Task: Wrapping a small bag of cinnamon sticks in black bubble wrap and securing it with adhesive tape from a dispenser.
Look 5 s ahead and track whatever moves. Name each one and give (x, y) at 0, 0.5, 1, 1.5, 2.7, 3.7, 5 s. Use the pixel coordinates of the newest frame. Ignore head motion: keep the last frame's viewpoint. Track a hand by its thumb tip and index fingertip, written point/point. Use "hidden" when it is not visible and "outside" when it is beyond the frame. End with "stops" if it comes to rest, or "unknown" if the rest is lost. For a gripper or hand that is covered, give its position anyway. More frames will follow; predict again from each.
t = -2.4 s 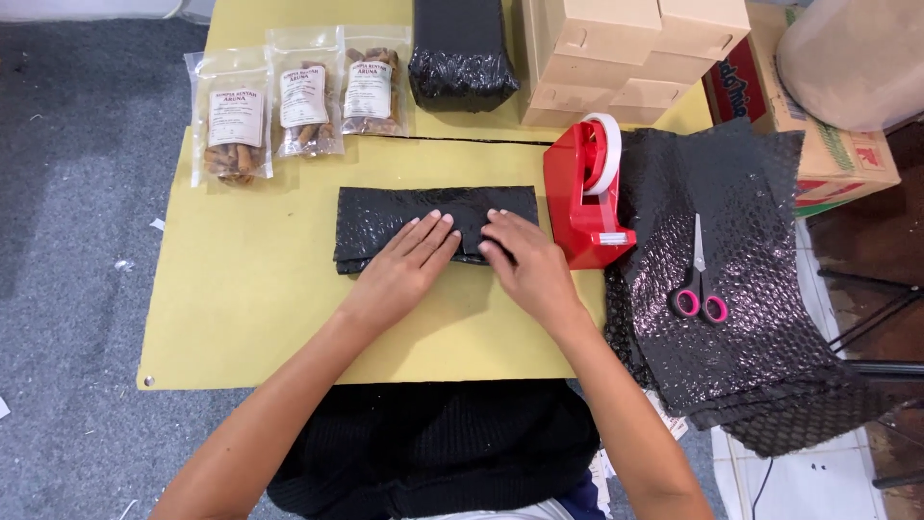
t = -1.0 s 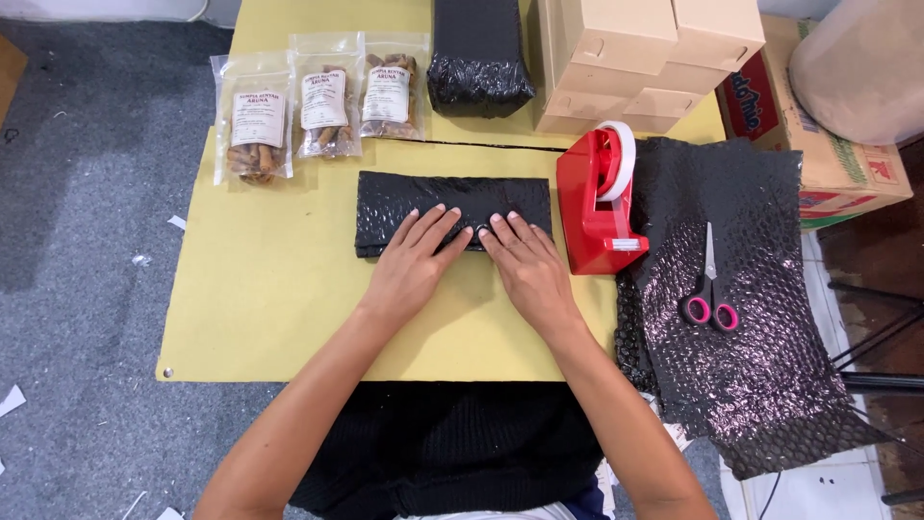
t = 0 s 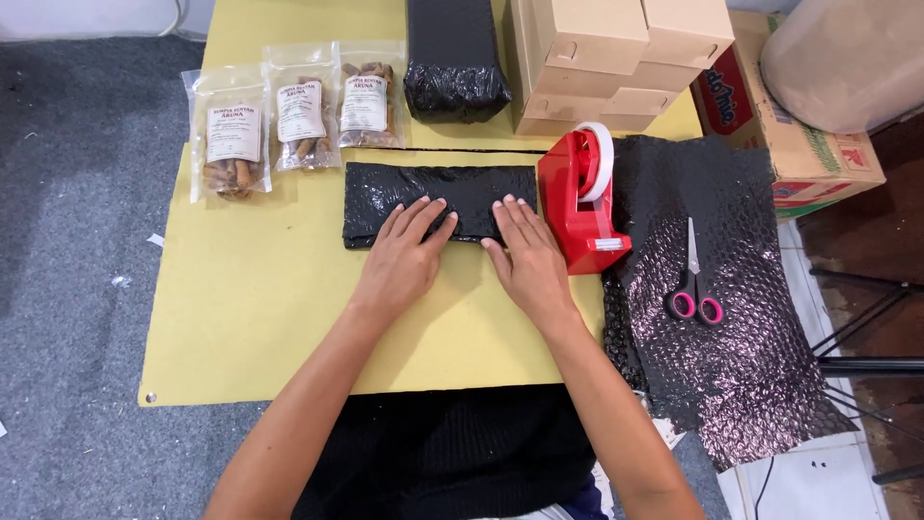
piece of clear tape: hidden hidden hidden hidden hidden (608, 257) (471, 220)
left hand: (436, 245)/(454, 219) (450, 233)/(458, 211) (455, 221)/(458, 214) (453, 230)/(460, 217) (441, 237)/(448, 231) stops
right hand: (484, 241)/(494, 205) (512, 234)/(495, 214) (517, 238)/(497, 227) (502, 239)/(487, 226) (602, 236)/(600, 227) (600, 275)/(604, 268) (477, 233)/(482, 221)

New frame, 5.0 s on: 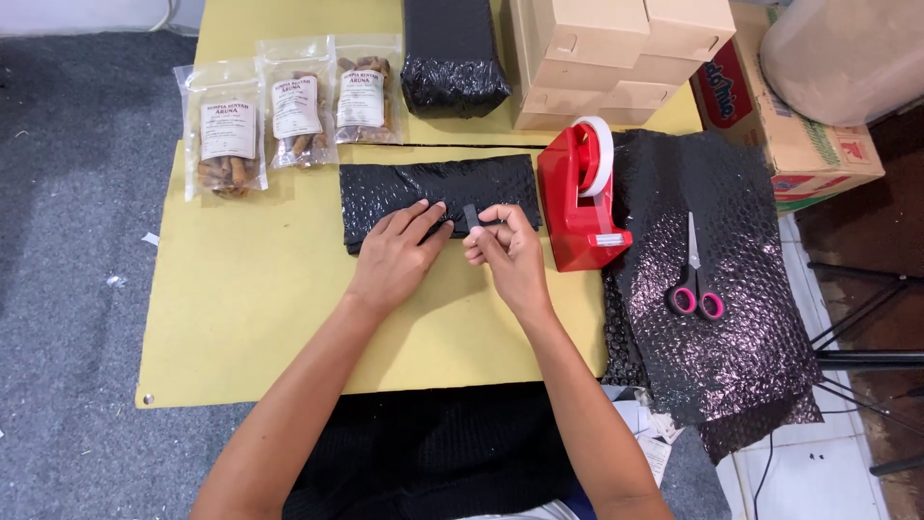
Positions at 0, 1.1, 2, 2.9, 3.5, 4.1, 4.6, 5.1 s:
right hand: (478, 230)/(482, 218) (469, 232)/(467, 221) (468, 231)/(464, 223) (463, 234)/(455, 215) (456, 237)/(478, 229) (456, 246)/(474, 241) (471, 233)/(465, 229) (458, 232)/(462, 227)

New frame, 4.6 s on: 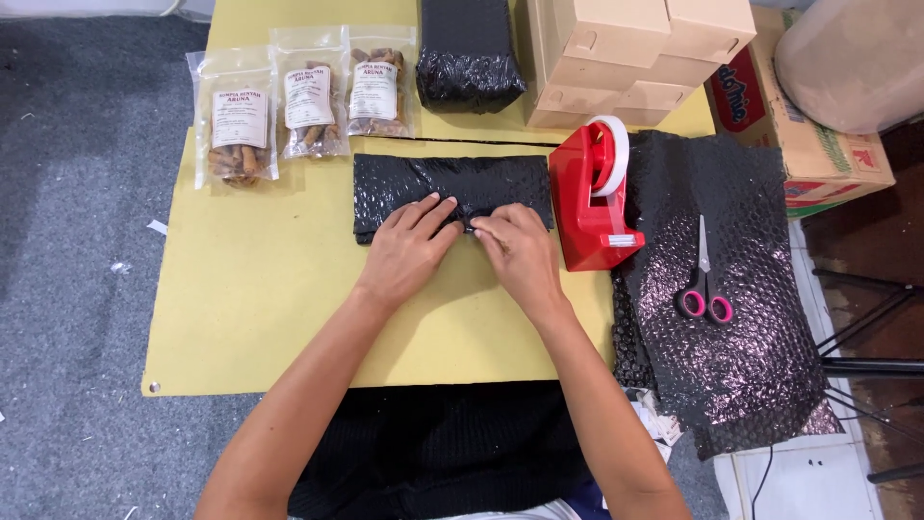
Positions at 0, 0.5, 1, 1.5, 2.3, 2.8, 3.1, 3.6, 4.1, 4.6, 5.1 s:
left hand: (452, 228)/(456, 226) (453, 228)/(453, 228) (456, 240)/(458, 209) (448, 230)/(452, 227) (444, 239)/(464, 200) (446, 221)/(459, 189) (441, 234)/(461, 192) (413, 240)/(413, 240) (489, 244)/(492, 240) (592, 255)/(595, 230) (594, 254)/(597, 233)
right hand: (483, 229)/(477, 225) (469, 228)/(473, 224) (497, 226)/(488, 211) (500, 227)/(484, 220) (499, 233)/(493, 220) (480, 224)/(482, 205) (492, 225)/(495, 202) (509, 219)/(511, 224) (557, 229)/(557, 228) (621, 227)/(614, 225) (622, 245)/(622, 245)

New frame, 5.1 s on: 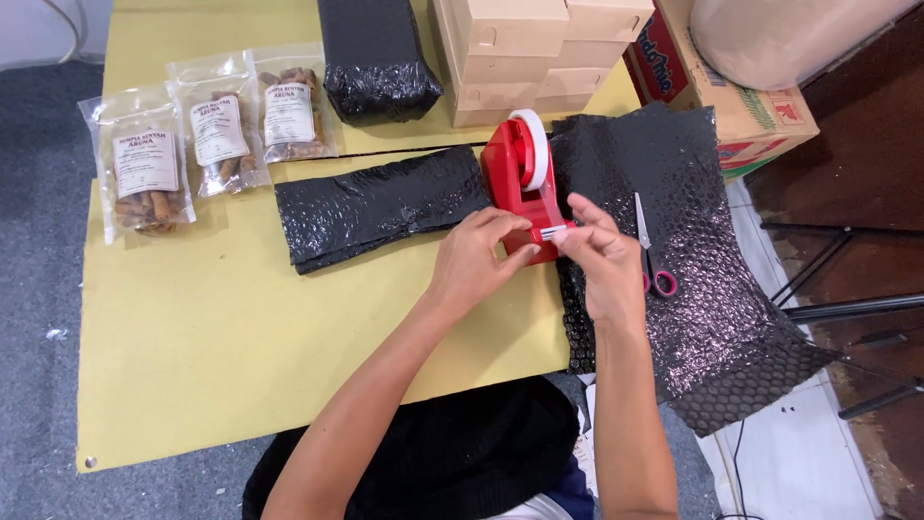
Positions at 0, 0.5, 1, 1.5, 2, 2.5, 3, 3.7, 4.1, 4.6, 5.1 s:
piece of clear tape: hidden (556, 245) (515, 261) (404, 267) (391, 243) (373, 250) (376, 245) (375, 247) (375, 249) (387, 249) (388, 251)
left hand: (530, 249)/(529, 229) (527, 252)/(526, 228) (359, 273)/(357, 245) (295, 237)/(285, 234) (316, 260)/(313, 258) (328, 264)/(324, 257) (331, 273)/(323, 246) (335, 271)/(325, 246) (318, 265)/(302, 246) (375, 255)/(369, 256) (379, 255)/(375, 251)
right hand: (554, 237)/(555, 236) (549, 254)/(554, 246) (516, 269)/(516, 255) (405, 277)/(416, 218) (404, 251)/(407, 236) (385, 256)/(386, 249) (388, 251)/(387, 246) (385, 251)/(367, 241) (385, 247)/(398, 238) (405, 244)/(408, 230) (405, 247)/(408, 229)

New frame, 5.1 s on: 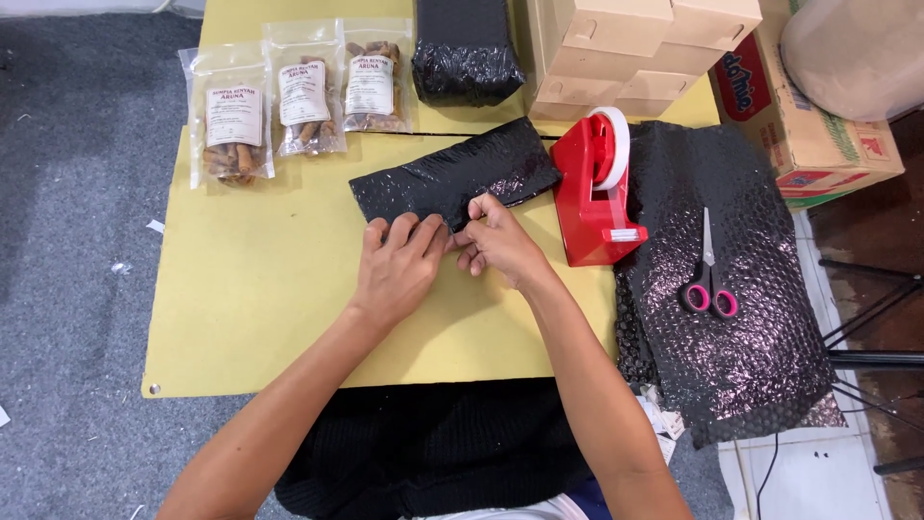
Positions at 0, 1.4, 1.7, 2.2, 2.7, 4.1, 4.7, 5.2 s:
black bubble wrap flat packet: (455, 182) (459, 188) (460, 189) (462, 188) (464, 193) (420, 217) stops
piece of clear tape: (449, 234) (446, 232) (446, 234) hidden hidden hidden (391, 246) (391, 246)
left hand: (447, 236)/(442, 231) (435, 242)/(444, 235) (434, 240)/(443, 234) (428, 239)/(437, 231) (421, 233)/(424, 233) (490, 250)/(495, 202) (531, 302)/(535, 253) (600, 290)/(610, 267)
right hand: (466, 232)/(471, 215) (455, 236)/(475, 228) (457, 247)/(472, 235) (455, 248)/(472, 234) (533, 230)/(545, 230) (518, 223)/(520, 232) (666, 217)/(670, 203) (619, 223)/(616, 219)

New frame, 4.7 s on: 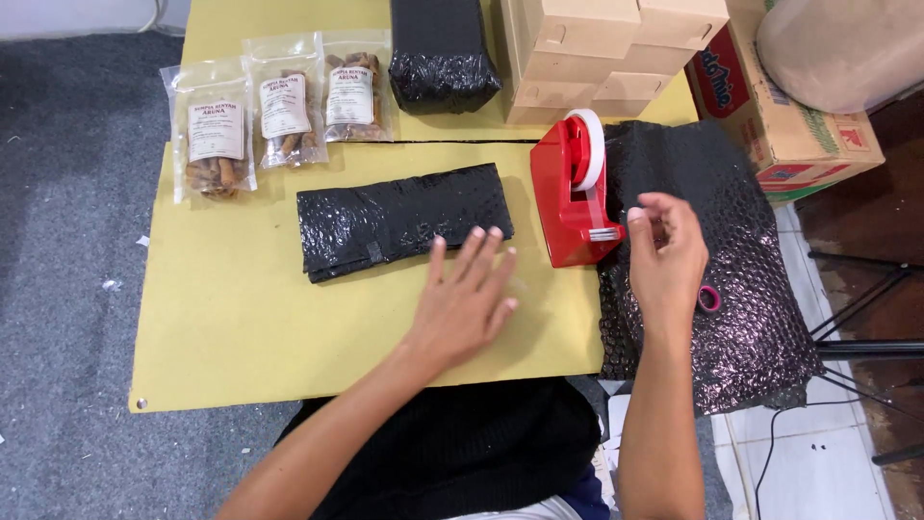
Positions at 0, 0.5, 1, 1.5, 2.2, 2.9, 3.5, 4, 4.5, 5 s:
piece of clear tape: hidden hidden hidden (602, 246) (521, 263) (512, 264) (505, 245) (499, 230) stops
left hand: (513, 302)/(516, 254) (581, 288)/(591, 265) (576, 266)/(591, 250) (561, 274)/(574, 256) (500, 267)/(510, 251) (503, 264)/(512, 255) (482, 259)/(487, 248) (485, 260)/(486, 246) stops
right hand: (641, 213)/(644, 199) (596, 221)/(594, 217) (602, 231)/(606, 228) (594, 257)/(599, 248) (529, 261)/(514, 259) (524, 263)/(513, 245) (513, 251)/(525, 215) (507, 236)/(505, 230) (499, 234)/(510, 227) (500, 228)/(519, 227)

